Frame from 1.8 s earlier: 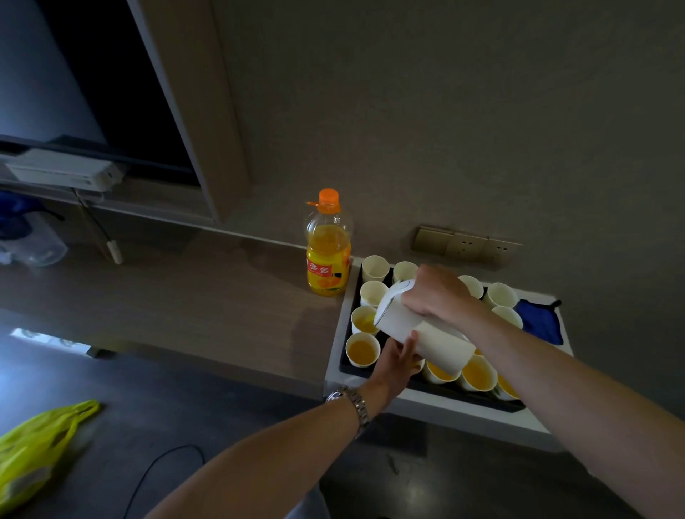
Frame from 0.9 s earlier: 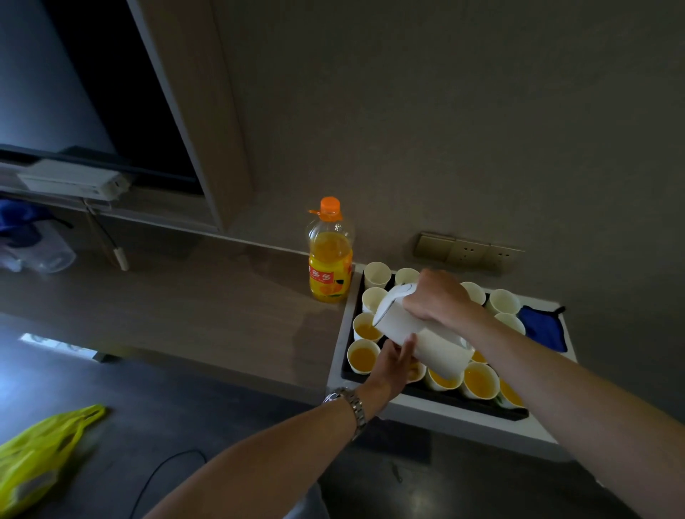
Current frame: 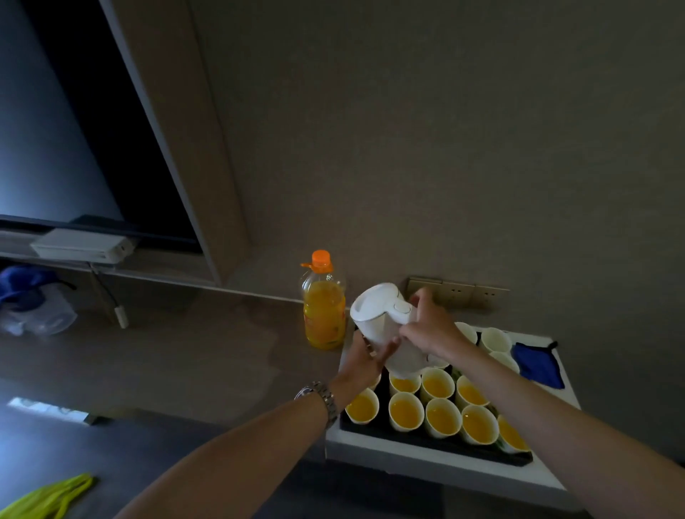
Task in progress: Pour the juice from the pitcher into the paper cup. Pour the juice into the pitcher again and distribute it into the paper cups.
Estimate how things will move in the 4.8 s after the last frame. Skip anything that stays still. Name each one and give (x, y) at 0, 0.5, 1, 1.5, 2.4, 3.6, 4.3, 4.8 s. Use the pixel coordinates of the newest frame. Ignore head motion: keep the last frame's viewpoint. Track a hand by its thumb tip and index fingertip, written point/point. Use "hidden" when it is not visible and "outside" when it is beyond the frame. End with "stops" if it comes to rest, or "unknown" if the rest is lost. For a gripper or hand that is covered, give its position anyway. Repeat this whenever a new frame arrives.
white lidded pitcher: (390, 330) (343, 327) (299, 339) (301, 358) (310, 370) (316, 366) (312, 364) (310, 365)
left hand: (401, 342)/(385, 325) (360, 341)/(329, 304) (312, 358)/(287, 312) (309, 378)/(296, 332) (303, 392)/(298, 353) (287, 366)/(292, 351) (315, 348)/(295, 337) (286, 338)/(283, 357)
right hand: (401, 334)/(410, 304) (340, 333)/(357, 306) (309, 304)/(311, 306) (305, 336)/(309, 326) (323, 344)/(328, 342) (322, 359)/(338, 350) (290, 374)/(323, 354) (296, 381)/(320, 354)

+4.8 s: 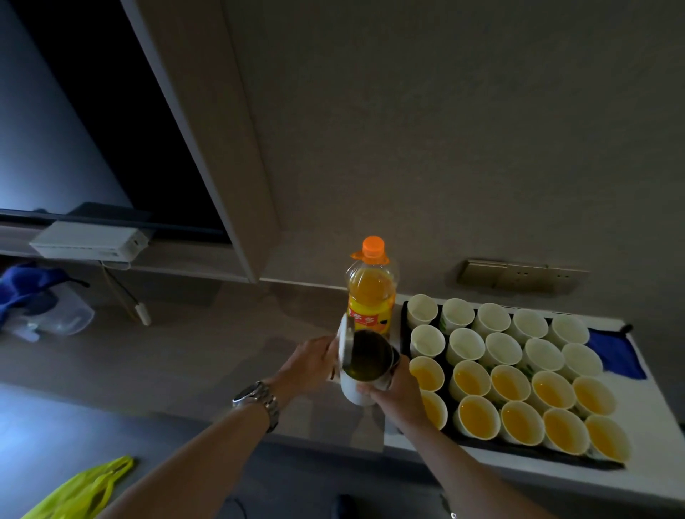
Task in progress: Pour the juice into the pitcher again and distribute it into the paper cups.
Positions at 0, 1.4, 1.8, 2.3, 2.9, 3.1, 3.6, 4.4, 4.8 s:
large orange juice bottle: (371, 293) (368, 297) (368, 295) (370, 293) (370, 298) (370, 293) (382, 264) (439, 288) (458, 328)
orange bottle cap: (374, 245) (372, 246) (377, 246) (376, 228) (390, 251) (392, 226) (407, 154) (507, 130) (546, 170)
left hand: (338, 341)/(336, 363) (368, 252)/(379, 238) (378, 253)/(377, 236) (387, 225)/(358, 235) (395, 257)/(384, 261) (397, 228)/(387, 240) (413, 147)/(409, 174) (526, 80)/(509, 142) (561, 125)/(549, 183)
right hand: (355, 391)/(378, 358) (351, 276)/(373, 248) (353, 275)/(374, 250) (351, 276)/(376, 249) (351, 280)/(372, 257) (346, 278)/(392, 243) (361, 284)/(402, 246) (417, 341)/(452, 266) (451, 379)/(453, 298)

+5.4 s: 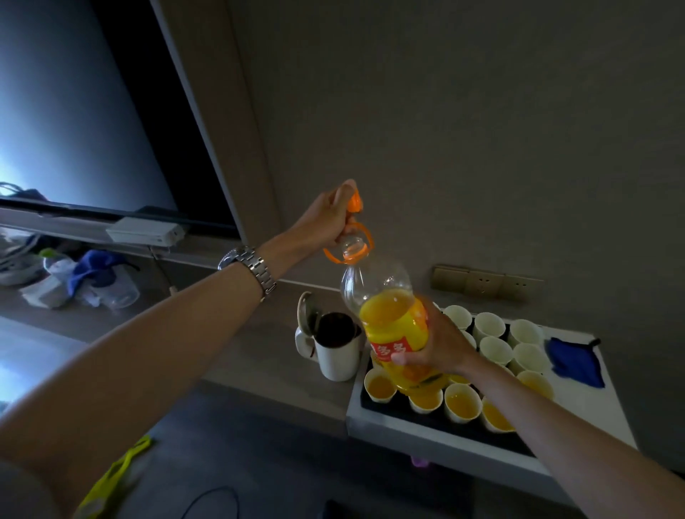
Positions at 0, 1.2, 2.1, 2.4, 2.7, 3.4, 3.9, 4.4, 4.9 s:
large orange juice bottle: (393, 322) (418, 359) (419, 356) (420, 356) (420, 353) (418, 352) (419, 348) (421, 346) (423, 344)
orange bottle cap: (354, 202) (349, 276) (349, 284) (354, 283) stops
left hand: (349, 180)/(357, 211) (347, 262)/(350, 284) (346, 273)/(348, 292) (351, 273)/(353, 292) (355, 270)/(354, 291) (352, 270)/(349, 291) (353, 272)/(353, 290) stops
right hand: (390, 359)/(400, 299) (422, 391)/(420, 330) (420, 385)/(419, 325) (421, 381)/(421, 324) (421, 379)/(421, 322) (419, 376)/(419, 319) (418, 373)/(420, 316) (420, 370)/(422, 319) (425, 367)/(425, 314)

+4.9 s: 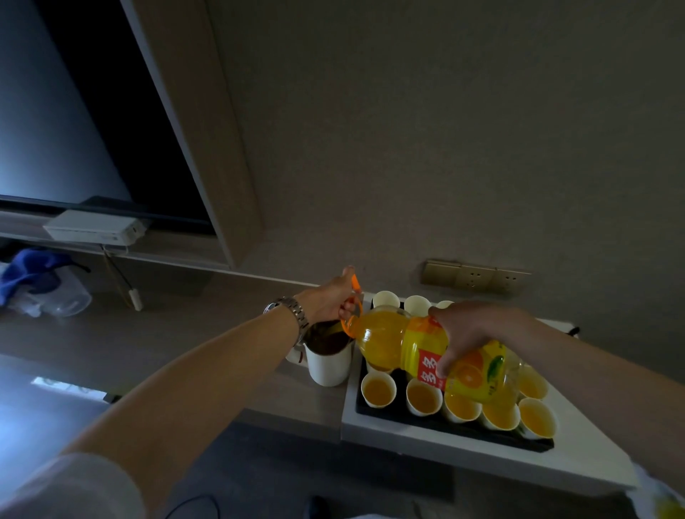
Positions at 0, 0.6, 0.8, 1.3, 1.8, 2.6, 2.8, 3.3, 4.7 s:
large orange juice bottle: (428, 349) (428, 346) (426, 347) (424, 347) (415, 344) (392, 295) (383, 279) (354, 248) (336, 282)
orange bottle cap: (354, 281) (353, 283) (352, 282) (350, 281) (344, 263) (352, 185) (346, 165) (357, 143) (344, 224)
left hand: (351, 271)/(353, 293) (350, 273)/(352, 293) (348, 273)/(350, 293) (347, 270)/(350, 292) (340, 249)/(345, 273) (352, 171)/(355, 201) (355, 153)/(359, 183) (366, 136)/(365, 164) (351, 233)/(341, 230)
right hand: (436, 376)/(427, 316) (437, 373)/(428, 314) (436, 373)/(428, 315) (433, 373)/(425, 315) (420, 372)/(414, 315) (389, 329)/(399, 274) (375, 316)/(391, 264) (344, 272)/(370, 241) (317, 275)/(357, 244)

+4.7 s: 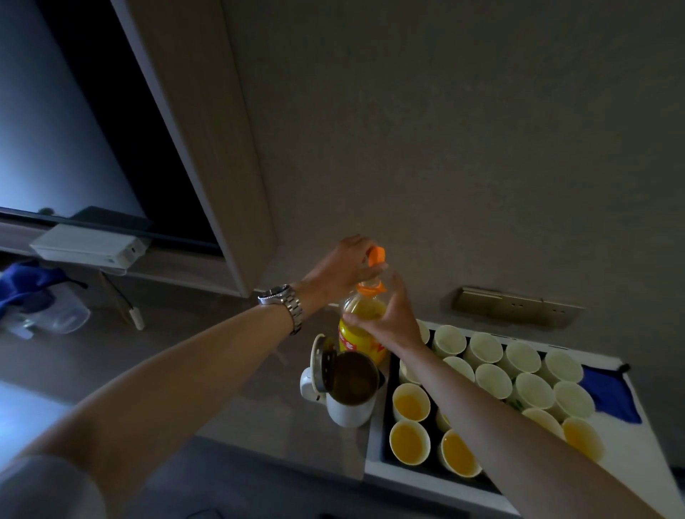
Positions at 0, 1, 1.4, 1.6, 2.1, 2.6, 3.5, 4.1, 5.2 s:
white lidded pitcher: (351, 390) (351, 390) (351, 390) (351, 390) (351, 390) (351, 390) (348, 395) (347, 389) (334, 386)
orange bottle cap: (376, 255) (372, 273) (374, 276) (376, 278) (370, 276) stops
left hand: (384, 266)/(372, 260) (387, 272)/(359, 264) (379, 276)/(370, 261) (365, 278)/(376, 266) (365, 276)/(362, 281) (361, 276)/(375, 264) (320, 337)/(320, 342) (358, 363)/(337, 366) (339, 364)/(326, 369)
right hand: (343, 315)/(387, 274) (344, 311)/(376, 279) (347, 313)/(372, 282) (345, 310)/(379, 274) (346, 313)/(369, 273) (349, 313)/(369, 272) (301, 360)/(316, 348) (354, 367)/(357, 367) (351, 404)/(355, 408)

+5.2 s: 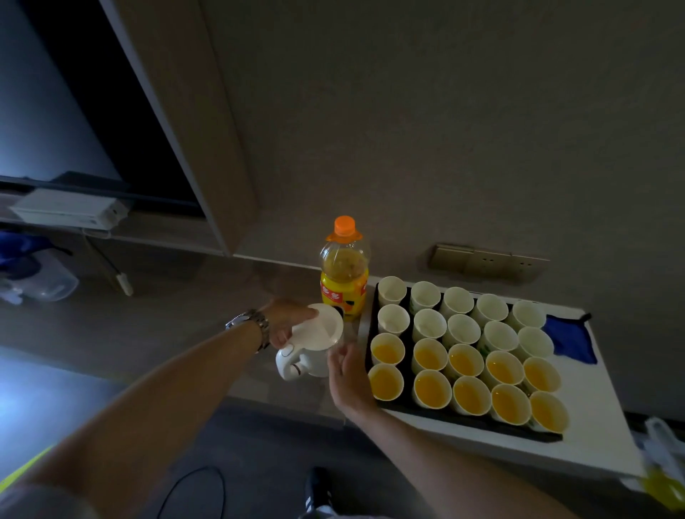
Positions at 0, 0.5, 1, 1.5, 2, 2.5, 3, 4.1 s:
white lidded pitcher: (317, 339) (318, 338) (313, 334) (313, 331) (317, 321) (368, 316) (448, 304) (466, 304)
left hand: (318, 313)/(307, 319) (304, 322)/(300, 336) (316, 354)/(295, 326) (328, 351)/(299, 311) (338, 344)/(300, 300) (390, 340)/(346, 291) (486, 323)/(429, 279) (502, 308)/(441, 291)
right hand: (329, 347)/(334, 352) (304, 372)/(320, 352) (317, 361)/(332, 329) (327, 353)/(333, 326) (333, 346)/(340, 314) (381, 331)/(395, 297) (468, 312)/(474, 278) (483, 306)/(488, 270)

